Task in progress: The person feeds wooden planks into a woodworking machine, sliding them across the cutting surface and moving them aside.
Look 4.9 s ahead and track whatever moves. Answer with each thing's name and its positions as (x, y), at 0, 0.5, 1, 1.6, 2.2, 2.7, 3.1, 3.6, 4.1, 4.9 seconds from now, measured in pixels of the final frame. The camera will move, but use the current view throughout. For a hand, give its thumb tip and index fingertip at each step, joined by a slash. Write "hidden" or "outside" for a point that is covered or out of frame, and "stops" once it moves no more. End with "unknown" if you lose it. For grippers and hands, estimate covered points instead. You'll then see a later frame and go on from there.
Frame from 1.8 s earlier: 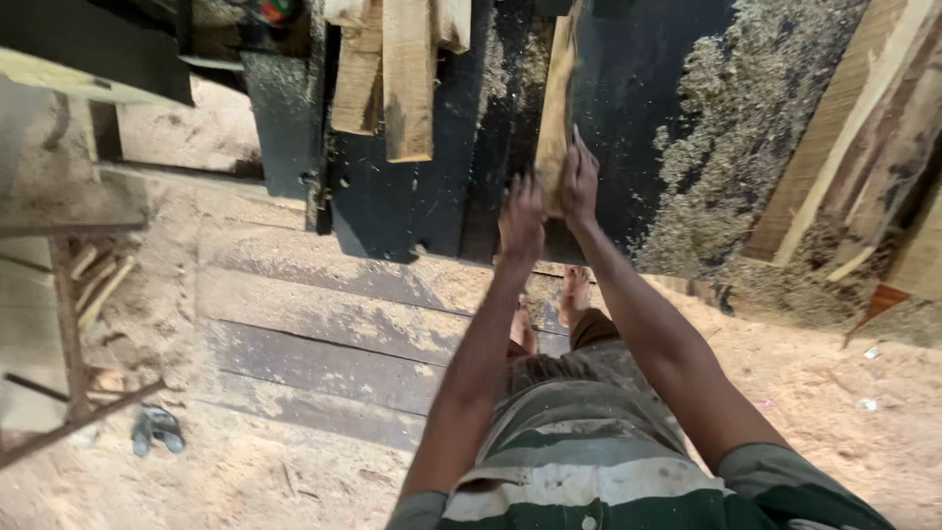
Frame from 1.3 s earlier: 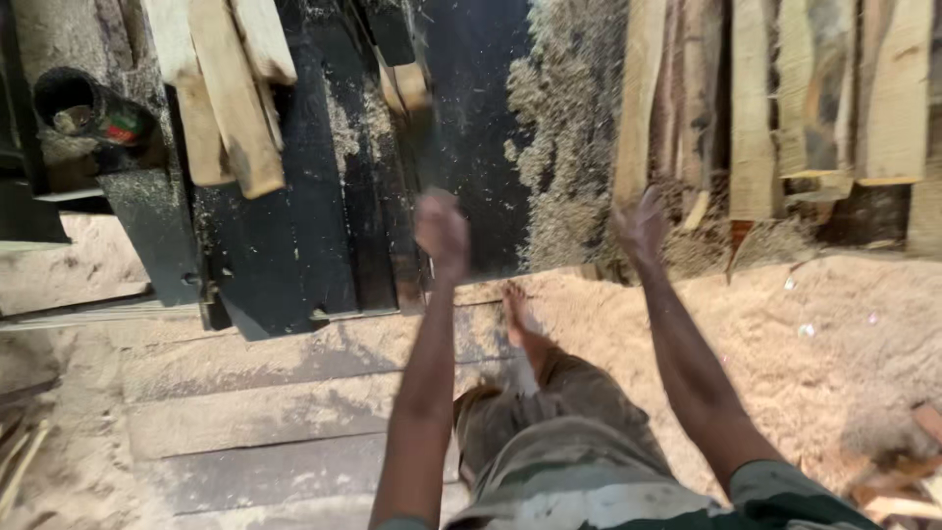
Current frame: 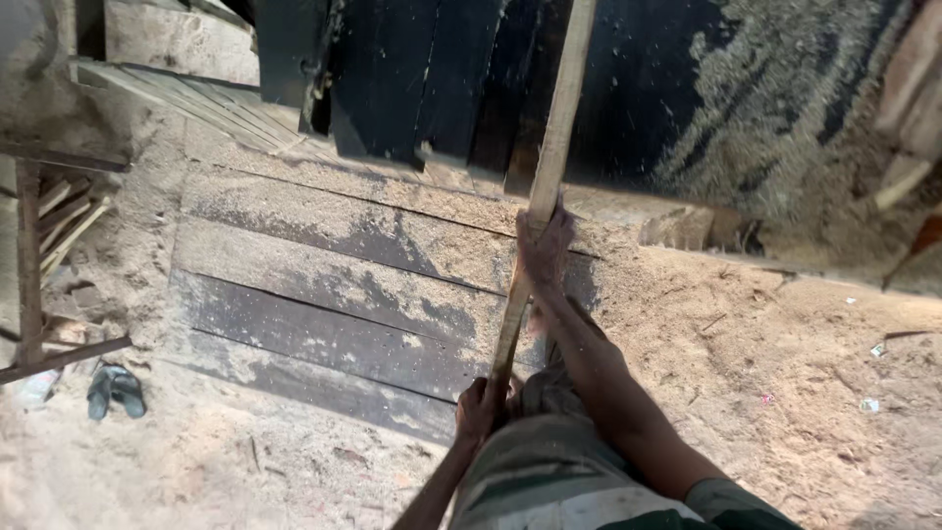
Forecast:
long narrow pale plank: (551, 169) (596, 53) outside outside outside outside hidden hidden hidden hidden
thin bark-edged wood strip: (916, 165) (916, 165) (916, 165) (916, 165) (862, 61) (597, 205) (538, 213) (578, 152) (591, 90) (619, 39)
left hand: (500, 375)/(500, 378) (542, 251)/(531, 255) (600, 141)/(584, 86) (616, 105)/(581, 67) (660, 152)/(646, 145) (529, 390)/(530, 385) (506, 395)/(510, 404) (534, 285)/(539, 300) (563, 218)/(535, 219) (595, 151)/(581, 105)
right hand: (520, 212)/(559, 192) (569, 66)/(599, 65) (584, 93)/(586, 88) (797, 121)/(861, 108) (735, 185)/(752, 179) (567, 263)/(579, 253) (508, 263)/(539, 249) (559, 134)/(595, 123) (582, 39)/(636, 27) (593, 80)/(624, 60)

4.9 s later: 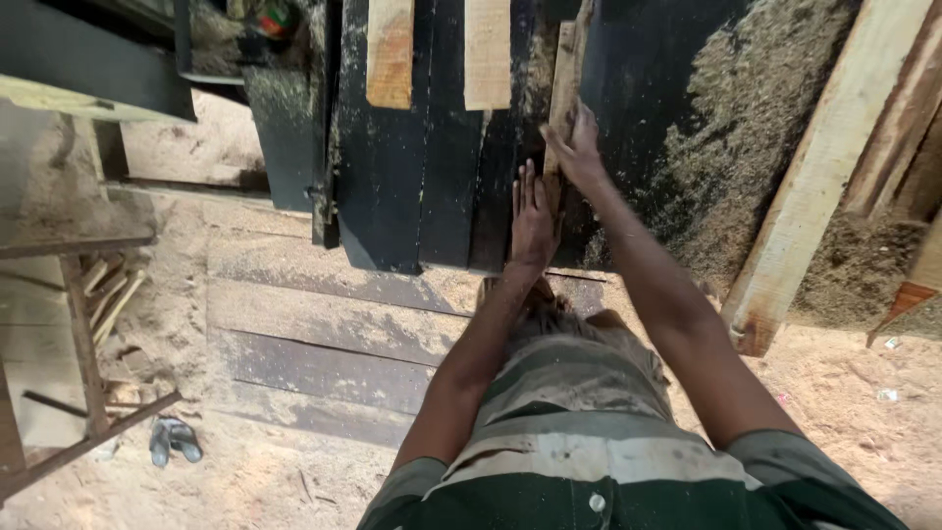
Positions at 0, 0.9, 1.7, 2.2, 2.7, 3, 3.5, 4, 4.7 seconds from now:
thin bark-edged wood strip: (565, 96) (493, 45) hidden hidden hidden hidden hidden hidden hidden
wide pale plank with speckled edge: (821, 169) (680, 150) (496, 236) (493, 175) (520, 142) (525, 115) (525, 84) (532, 52) (544, 33)
left hand: (558, 203)/(535, 166) (595, 286)/(584, 275) (486, 385)/(494, 391) (485, 334)/(489, 339) (512, 273)/(490, 265) (500, 313)/(503, 283) (502, 242)/(512, 208) (513, 178)/(505, 138) (511, 158)/(507, 138)
right hand: (548, 128)/(580, 98) (591, 299)/(619, 266) (467, 285)/(507, 244) (474, 206)/(510, 179) (497, 121)/(545, 91) (494, 215)/(540, 173) (506, 127)/(552, 87) (548, 129)/(553, 110) (824, 150)/(925, 164)

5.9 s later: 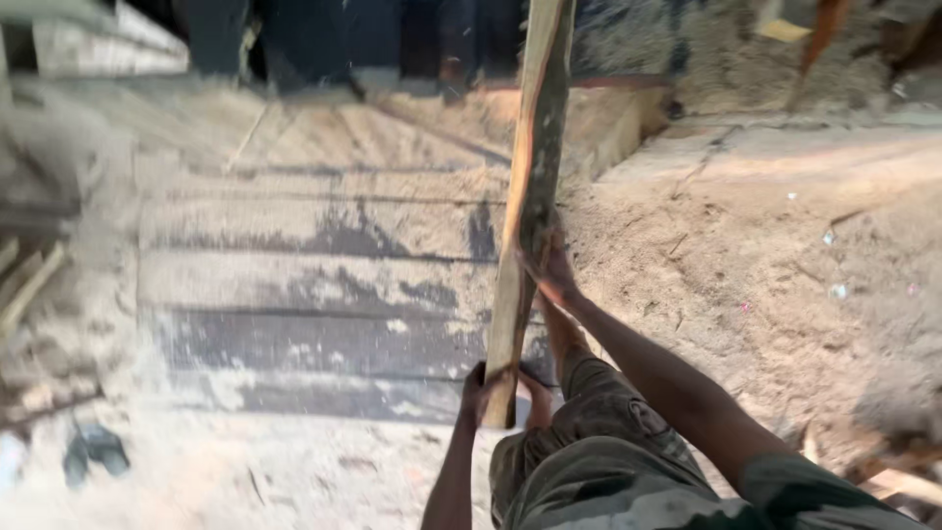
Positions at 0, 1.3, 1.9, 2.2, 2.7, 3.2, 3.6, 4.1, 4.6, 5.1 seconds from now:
thick plank with grey-green bark: (530, 199) (528, 37) outside (516, 12) (532, 12) outside hidden hidden hidden hidden
reddish-brown bark slab: outside outside outside outside outside outside (732, 112) (610, 253) (543, 300) (488, 151)
left hand: (508, 371)/(504, 360) (544, 190)/(490, 142) (549, 102)/(507, 18) (504, 152)/(502, 103) (523, 73)/(505, 54) (582, 225)/(576, 210) (648, 248)/(626, 210) (538, 367)/(548, 371) (490, 403)/(493, 411) (477, 279)/(483, 295)
right hand: (533, 248)/(551, 232) (495, 107)/(558, 61) (508, 38)/outside (529, 88)/(535, 74) outside (742, 46)/(813, 11) (704, 171)/(723, 155) (595, 290)/(580, 287) (515, 351)/(540, 321) (463, 185)/(500, 158)

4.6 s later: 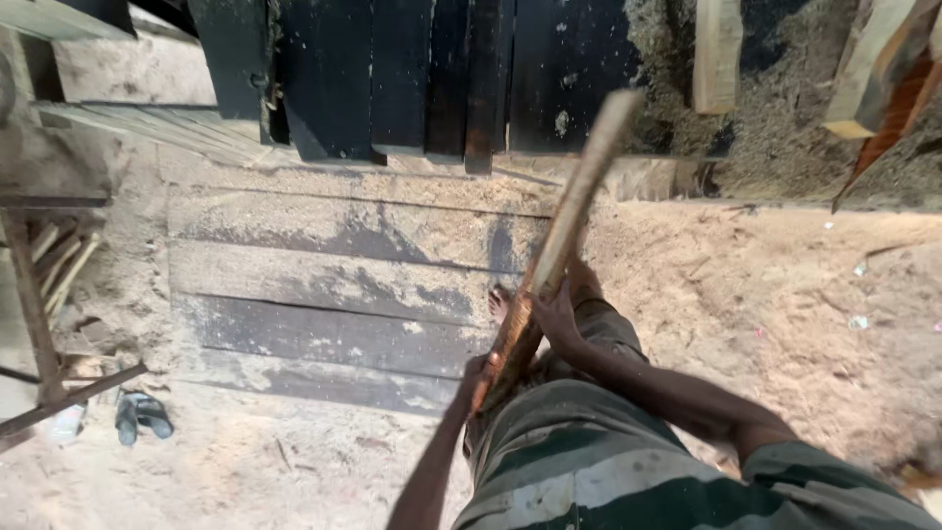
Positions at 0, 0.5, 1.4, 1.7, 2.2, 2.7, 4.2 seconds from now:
reddish-brown bark slab: (559, 250) (507, 97) (516, 26) outside outside hidden hidden
pale wavy plank with dark bark: (717, 52) (717, 52) (717, 52) (717, 52) outside (519, 128) (504, 81)
left hand: (503, 349)/(506, 359) (493, 229)/(499, 246) (511, 178)/(492, 151) (512, 117)/(491, 87) (485, 52)/(479, 38) (462, 262)/(469, 271) (482, 238)/(493, 244)
right hand: (528, 295)/(554, 269) (481, 128)/(518, 102) (493, 123)/(533, 83) (488, 53)/(527, 11) (674, 48)/(734, 9) (500, 239)/(517, 200) (478, 86)/(522, 31)

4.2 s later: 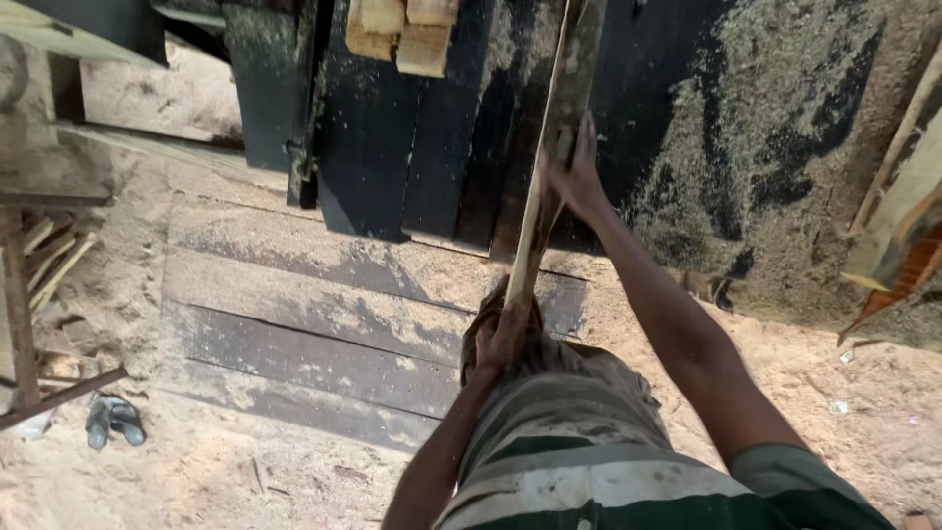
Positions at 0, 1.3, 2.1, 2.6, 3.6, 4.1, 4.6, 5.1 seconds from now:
pale wavy plank with dark bark: (552, 155) (592, 69) outside hidden hidden hidden hidden hidden
narrow rough bark-covered slab: hidden (922, 119) (912, 46) (721, 163) (532, 224) (581, 159) (601, 80) (589, 85)
left hand: (509, 303)/(517, 307) (557, 199)/(568, 164) (582, 335)/(575, 313) (612, 312)/(593, 289) (484, 414)/(493, 407) (552, 358)/(515, 315) (597, 198)/(563, 146) (610, 141)/(553, 90)
right hand: (533, 165)/(582, 119) (568, 117)/(606, 85) (823, 99)/(896, 72) (624, 254)/(641, 240) (499, 264)/(519, 257) (544, 150)/(590, 141) (558, 145)/(586, 121) (755, 136)/(818, 114)

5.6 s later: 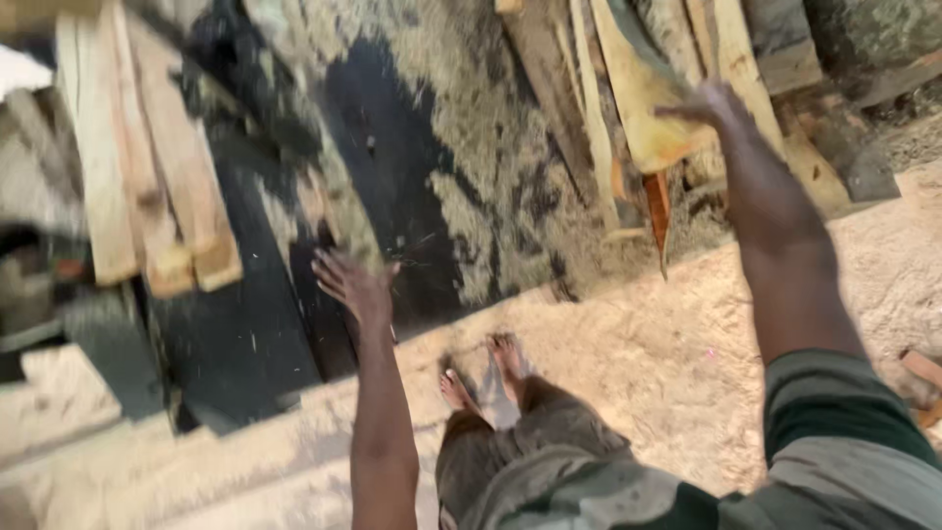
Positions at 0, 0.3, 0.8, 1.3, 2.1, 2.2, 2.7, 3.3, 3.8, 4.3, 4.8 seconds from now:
narrow rough bark-covered slab: (344, 206) (326, 221) (326, 221) hidden hidden hidden hidden hidden hidden hidden hidden
yellow plank with flared end: (645, 88) (544, 206) (427, 429) (350, 459) (350, 425) (332, 446) (289, 381) (286, 381) (235, 279) (260, 281) (260, 281)
left hand: (398, 268)/(330, 261) (458, 308)/(470, 307) outside outside outside/(420, 518) outside/(398, 510) (429, 395)/(347, 369) (408, 387)/(364, 356) (375, 322)/(351, 283) (359, 332)/(331, 312) outside
right hand: (657, 116)/(710, 100) (570, 252)/(590, 235) (440, 386)/(440, 391) (367, 437)/(378, 397) (355, 398)/(381, 359) (354, 425)/(375, 376) (362, 324)/(382, 285) (407, 328)/(416, 294) (380, 253)/(393, 224) (403, 244)/(419, 211) (588, 405)/(621, 382)

